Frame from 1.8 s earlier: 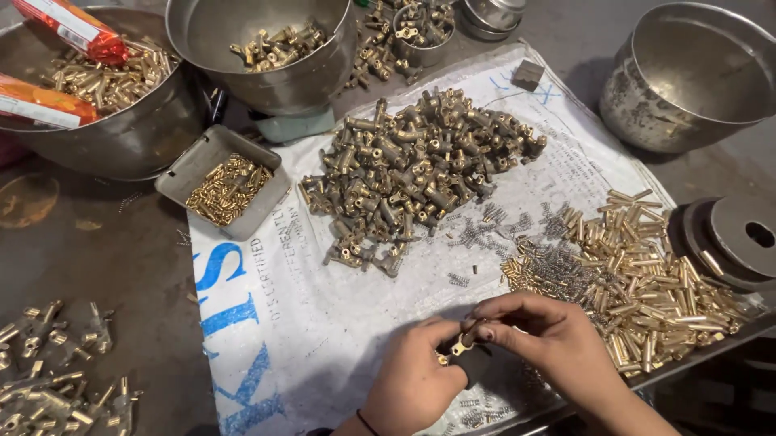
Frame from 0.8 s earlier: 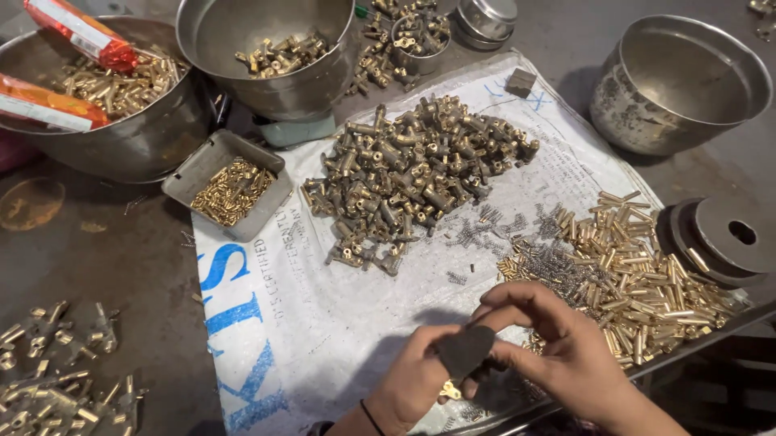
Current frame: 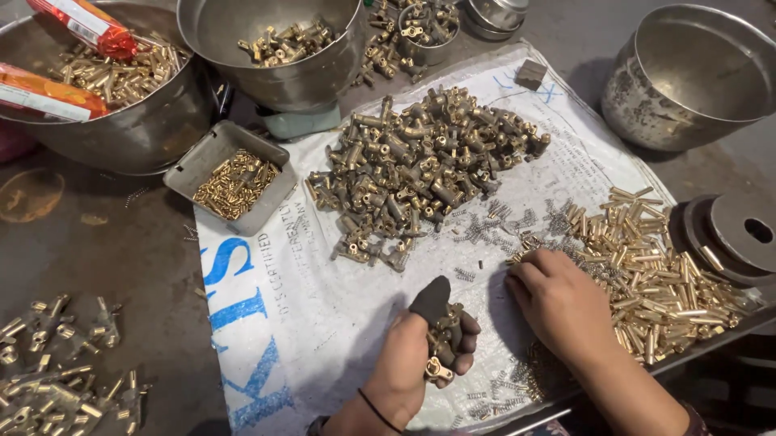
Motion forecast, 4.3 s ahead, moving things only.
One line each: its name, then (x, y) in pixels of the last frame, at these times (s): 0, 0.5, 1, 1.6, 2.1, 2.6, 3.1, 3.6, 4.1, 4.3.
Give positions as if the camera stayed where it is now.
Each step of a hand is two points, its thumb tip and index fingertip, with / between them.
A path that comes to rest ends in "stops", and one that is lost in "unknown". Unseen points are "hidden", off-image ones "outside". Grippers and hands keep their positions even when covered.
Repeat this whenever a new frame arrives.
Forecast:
bunch of brass fittings: (443, 346) (444, 348) (377, 310) hidden hidden hidden hidden hidden hidden hidden
bunch of brass fittings: hidden hidden hidden hidden (365, 276) (488, 296) (481, 297) (471, 305) stops
left hand: (436, 288)/(468, 329) (439, 300)/(463, 319) (366, 286)/(393, 290) (334, 279)/(336, 235) (361, 305)/(370, 282) (512, 321)/(501, 271) (486, 318)/(488, 268) (483, 321)/(482, 303) (479, 324)/(487, 314) (479, 324)/(483, 311)
right hand: (512, 284)/(516, 271) (475, 330)/(475, 312) (508, 327)/(505, 314) (530, 252)/(529, 238) (497, 241)/(497, 231) (524, 303)/(519, 285) (513, 305)/(506, 296) (589, 212)/(587, 199) (509, 300)/(499, 294) (520, 305)/(505, 301)

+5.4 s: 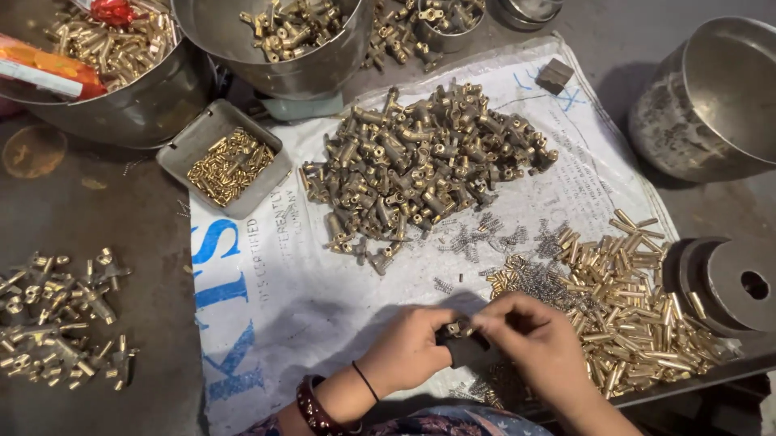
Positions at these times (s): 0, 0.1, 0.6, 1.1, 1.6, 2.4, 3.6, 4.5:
bunch of brass fittings: (455, 328) (464, 329) (465, 342) (420, 321) (415, 306) (423, 321) (421, 304) (426, 297)
left hand: (460, 350)/(468, 335) (459, 352)/(469, 333) (466, 365)/(472, 349) (432, 293)/(441, 321) (409, 263)/(429, 301) (430, 285)/(440, 310) (440, 321)/(450, 303) (447, 316)/(451, 306)
right hand: (486, 322)/(484, 325) (497, 312)/(493, 315) (493, 327)/(492, 329) (454, 260)/(450, 250) (446, 296)/(444, 284) (471, 242)/(472, 233) (446, 300)/(447, 285) (617, 203)/(624, 191)

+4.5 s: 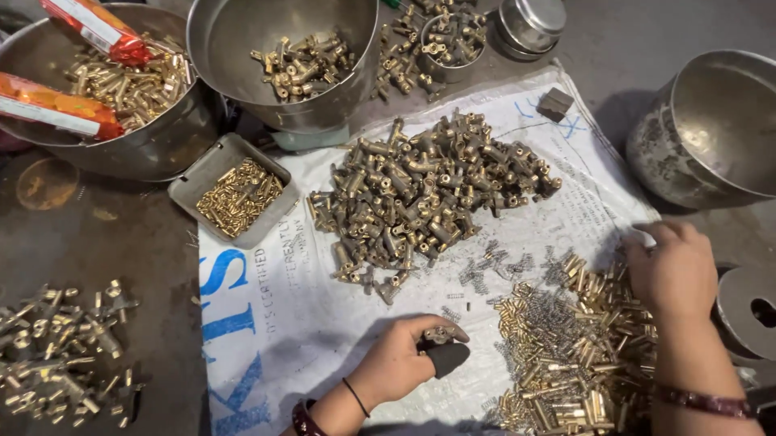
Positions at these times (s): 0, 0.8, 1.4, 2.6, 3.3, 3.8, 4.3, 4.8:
bunch of brass fittings: (439, 335) (447, 343) (440, 346) (433, 359) (423, 356) (422, 367) (429, 343) (440, 334)
left hand: (461, 356)/(465, 345) (457, 364)/(463, 354) (460, 362)/(464, 362) (443, 314)/(454, 353) (430, 319)/(445, 329) (445, 327)/(448, 362) (443, 323)/(451, 324) (451, 343)/(462, 323)
right hand: (630, 238)/(637, 225) (470, 333)/(464, 332) (461, 346)/(456, 336) (509, 294)/(511, 281) (448, 342)/(452, 330) (558, 206)/(568, 185) (505, 314)/(500, 294) (467, 325)/(466, 309)

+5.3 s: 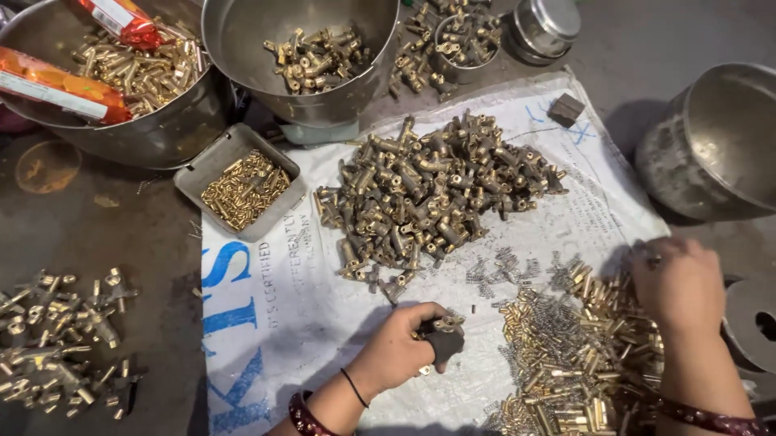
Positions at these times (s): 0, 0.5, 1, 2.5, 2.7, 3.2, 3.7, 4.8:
bunch of brass fittings: (443, 329) (438, 329) (446, 337) (418, 340) (408, 344) hidden hidden hidden
left hand: (448, 348)/(457, 337) (447, 347)/(461, 336) (458, 353)/(464, 341) (424, 296)/(439, 306) (409, 310)/(425, 318) (298, 279)/(308, 261) (322, 294)/(338, 254) (449, 343)/(440, 321)
right hand: (637, 250)/(647, 241) (479, 326)/(467, 316) (471, 325)/(466, 323) (441, 335)/(448, 323) (441, 359)/(450, 345) (469, 368)/(476, 355) (456, 291)/(452, 273) (453, 333)/(451, 322)

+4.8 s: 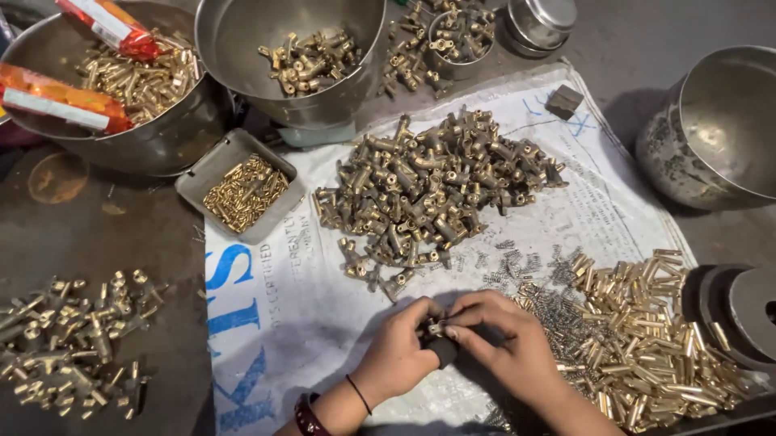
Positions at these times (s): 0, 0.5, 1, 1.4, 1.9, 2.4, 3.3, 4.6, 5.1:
bunch of brass fittings: (434, 328) (436, 327) (456, 334) (459, 337) (444, 361) (444, 350) (420, 347) (428, 352) (433, 343)
brass pin: hidden hidden (544, 293) (468, 327) hidden hidden hidden hidden hidden
left hand: (451, 344)/(442, 322) (452, 346)/(462, 330) (459, 359)/(479, 338) (472, 362)/(475, 351) (457, 334)/(461, 361) (452, 321)/(459, 360) (422, 337)/(431, 337) (434, 369)/(439, 351) (446, 363)/(448, 344)
right hand: (454, 335)/(452, 324) (575, 279)/(587, 269) (540, 302)/(536, 284) (481, 332)/(475, 318) (537, 293)/(535, 278) (528, 297)/(525, 275) (475, 346)/(481, 333) (444, 360)/(447, 346) (456, 340)/(459, 325)

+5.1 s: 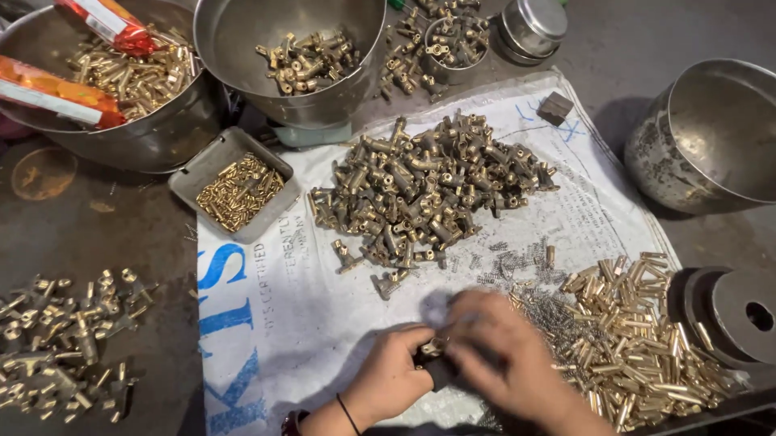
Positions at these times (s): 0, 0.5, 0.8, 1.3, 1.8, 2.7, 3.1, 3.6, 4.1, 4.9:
bunch of brass fittings: (434, 346) (438, 345) (439, 342) (438, 339) (423, 358) (414, 351) (416, 356) (368, 334) hidden hidden
brass pin: (550, 256) (546, 258) (452, 333) hidden hidden hidden hidden hidden hidden hidden
left hand: (447, 367)/(449, 347) (438, 365)/(461, 352) (443, 363)/(454, 353) (441, 362)/(449, 355) (438, 320)/(446, 357) (421, 300)/(433, 329) (422, 304)/(434, 330) (361, 327)/(372, 314) (329, 271)/(354, 245) (461, 362)/(466, 342)
right hand: (458, 343)/(461, 328) (554, 265)/(562, 252) (464, 332)/(460, 323) (454, 335)/(459, 325) (496, 314)/(494, 300) (444, 345)/(444, 331) (439, 346)/(441, 332) (452, 362)/(455, 348) (473, 365)/(477, 353) (468, 310)/(467, 292)

